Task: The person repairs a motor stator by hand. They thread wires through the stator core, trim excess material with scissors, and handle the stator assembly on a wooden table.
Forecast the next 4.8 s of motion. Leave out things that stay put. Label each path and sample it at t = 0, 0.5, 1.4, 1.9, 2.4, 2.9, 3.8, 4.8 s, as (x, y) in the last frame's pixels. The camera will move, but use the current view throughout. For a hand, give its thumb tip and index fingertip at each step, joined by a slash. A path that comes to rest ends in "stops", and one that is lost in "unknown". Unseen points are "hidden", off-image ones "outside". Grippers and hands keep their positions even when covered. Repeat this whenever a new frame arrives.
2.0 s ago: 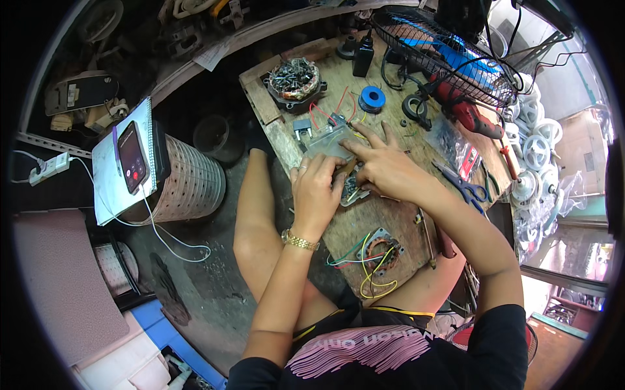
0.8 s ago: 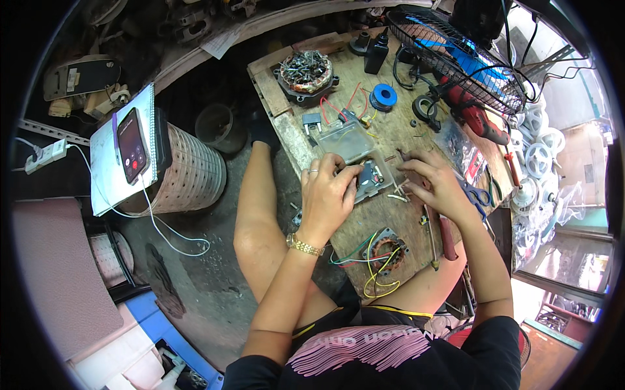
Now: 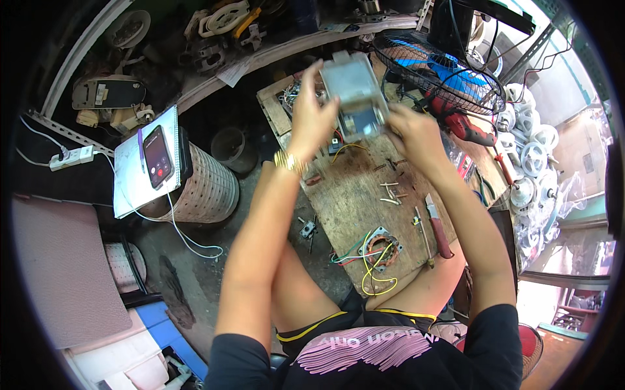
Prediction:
clear plastic box with hinged lid: (355, 97) (331, 65) (331, 99) (330, 51) (326, 71) (336, 87) stops
cream insulation sleeve: hidden hidden hidden (398, 75) (421, 179) (390, 183) (357, 244) (358, 202)
left hand: (333, 99)/(315, 66) (318, 61)/(310, 42) (311, 101)/(304, 82) (315, 51)/(300, 37) (303, 69)/(299, 56) (327, 213)/(322, 210) (360, 243)/(360, 240) (349, 199)/(345, 194)
right hand: (384, 133)/(384, 126) (359, 80)/(359, 78) (357, 92)/(354, 87) (407, 81)/(411, 75) (422, 183)/(425, 177) (399, 187)/(396, 177) (409, 227)/(409, 218) (418, 210)/(418, 203)

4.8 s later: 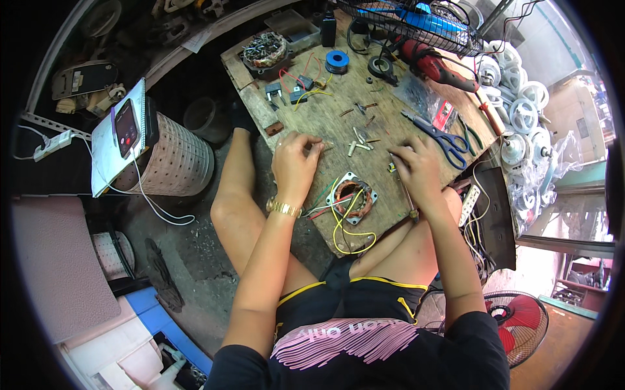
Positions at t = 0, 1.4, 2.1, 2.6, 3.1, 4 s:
cream insulation sleeve: hidden hidden (367, 134) (357, 171) (355, 170) (356, 176)
left hand: (319, 147)/(314, 142) (347, 102)/(343, 101) (333, 193)/(325, 192) (336, 189)/(331, 189) (338, 184)/(333, 183) (341, 182)/(338, 181)
right hand: (397, 159)/(396, 151) (358, 105)/(358, 97) (385, 131)/(377, 125) (367, 172)/(363, 165) (364, 169)/(361, 163) (366, 179)/(364, 171)

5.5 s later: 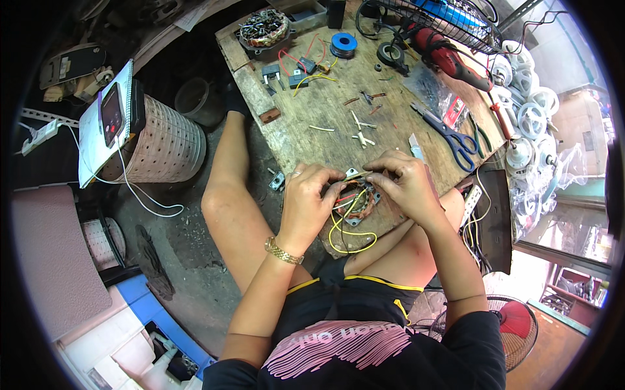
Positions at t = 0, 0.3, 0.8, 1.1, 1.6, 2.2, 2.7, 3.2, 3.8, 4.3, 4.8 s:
cream insulation sleeve: (321, 128) (321, 128) (321, 128) (321, 128) (321, 128) (321, 128) (324, 123) (358, 174) (330, 147) (348, 157) (376, 178)
left hand: (340, 185)/(338, 178) (338, 178)/(339, 173) (347, 179)/(345, 176) (344, 182)/(346, 173) (349, 176)/(349, 171) (322, 151)/(322, 145) (317, 125)/(312, 123) (347, 176)/(341, 170) (319, 160)/(322, 157) (339, 163)/(335, 148) (344, 212)/(334, 204)
right hand: (370, 180)/(369, 169) (368, 177)/(369, 170) (370, 183)/(371, 176) (371, 188)/(377, 181) (370, 189)/(376, 184) (365, 133)/(367, 125) (333, 128)/(336, 118) (364, 175)/(369, 166) (421, 153)/(423, 148) (357, 159)/(357, 148) (384, 179)/(387, 172)

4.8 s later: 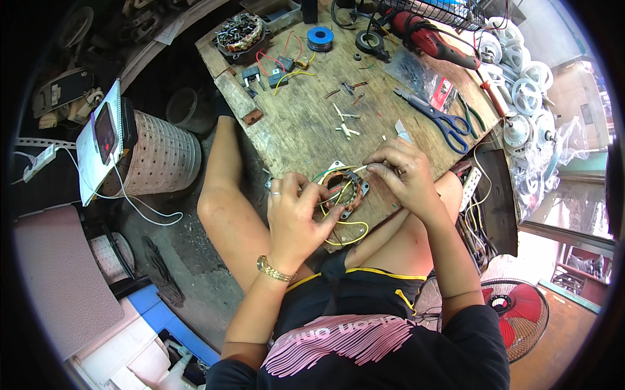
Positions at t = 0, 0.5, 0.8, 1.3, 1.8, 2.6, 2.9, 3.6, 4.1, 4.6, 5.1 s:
cream insulation sleeve: (361, 169) (372, 157) (361, 175) (365, 178) (375, 171) (363, 176) (365, 176) (353, 178) (353, 177) (353, 176) (360, 172)
left hand: (334, 206)/(322, 198) (327, 194)/(323, 192) (326, 179)/(320, 179) (332, 197)/(332, 190) (336, 189)/(330, 185) (341, 189)/(336, 182) (339, 188)/(335, 182) (339, 189)/(334, 181) (339, 186)/(333, 181) (340, 186)/(334, 180) (351, 180)/(346, 174)
right hand: (370, 169)/(372, 162) (376, 165)/(376, 156) (361, 180)/(359, 167) (364, 186)/(362, 176) (383, 174)/(385, 168) (372, 180)/(373, 173) (365, 181)/(366, 173) (367, 179)/(367, 171) (371, 178)/(371, 169) (369, 175)/(368, 169) (375, 172)/(375, 166)

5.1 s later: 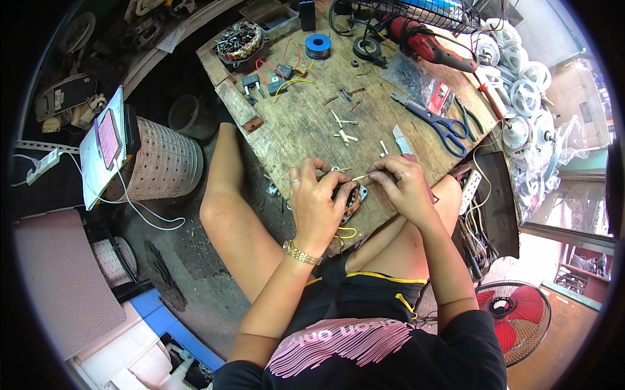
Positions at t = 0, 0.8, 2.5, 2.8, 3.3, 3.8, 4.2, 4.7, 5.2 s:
blue-handled scissors: (436, 122) (433, 120) (433, 137) stops
cream insulation sleeve: (358, 177) (356, 172) (343, 180) stops
white insulation sleeve: (335, 117) (335, 117) (335, 117) (335, 117) (348, 109) (344, 169) (341, 169) stops
left hand: (350, 185)/(344, 179) (355, 176)/(349, 171) (302, 181)/(298, 170) (298, 174)/(296, 166) (316, 187)/(314, 180) (323, 190)/(320, 183) (327, 185)/(322, 184) (331, 183)/(327, 182) (332, 180)/(327, 180)
right hand: (373, 176)/(373, 171) (457, 144)/(452, 119) (446, 160)/(448, 141) (409, 125)/(412, 116) (352, 117)/(353, 111) (359, 167)/(354, 160) (358, 170)/(354, 162) (362, 167)/(355, 159) (357, 167)/(351, 158)

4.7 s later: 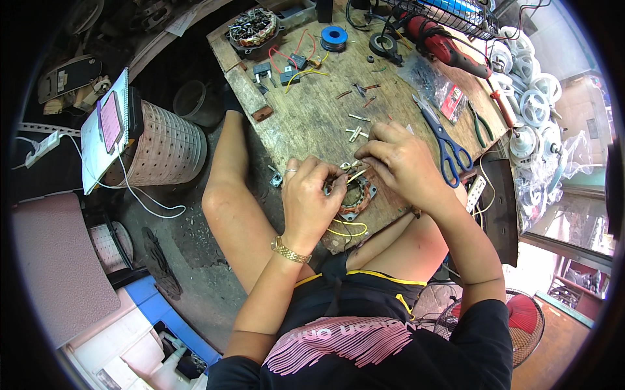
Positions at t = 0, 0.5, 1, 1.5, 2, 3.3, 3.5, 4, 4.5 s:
white insulation sleeve: (359, 118) (359, 118) (359, 118) (359, 118) (359, 118) (354, 139) (349, 136) (348, 152) (360, 176)
left hand: (340, 179)/(336, 177) (341, 176)/(335, 176) (338, 174)/(330, 170) (337, 184)/(331, 179) (341, 178)/(335, 177) (356, 152)/(356, 140) (353, 144)/(351, 141) (359, 156)/(339, 159) (340, 192)/(335, 187)
right hand: (373, 165)/(367, 156) (367, 164)/(362, 155) (363, 170)/(364, 151) (369, 174)/(367, 157) (364, 174)/(364, 158) (366, 145)/(360, 144) (357, 146)/(354, 141) (360, 161)/(361, 154) (377, 180)/(374, 170)

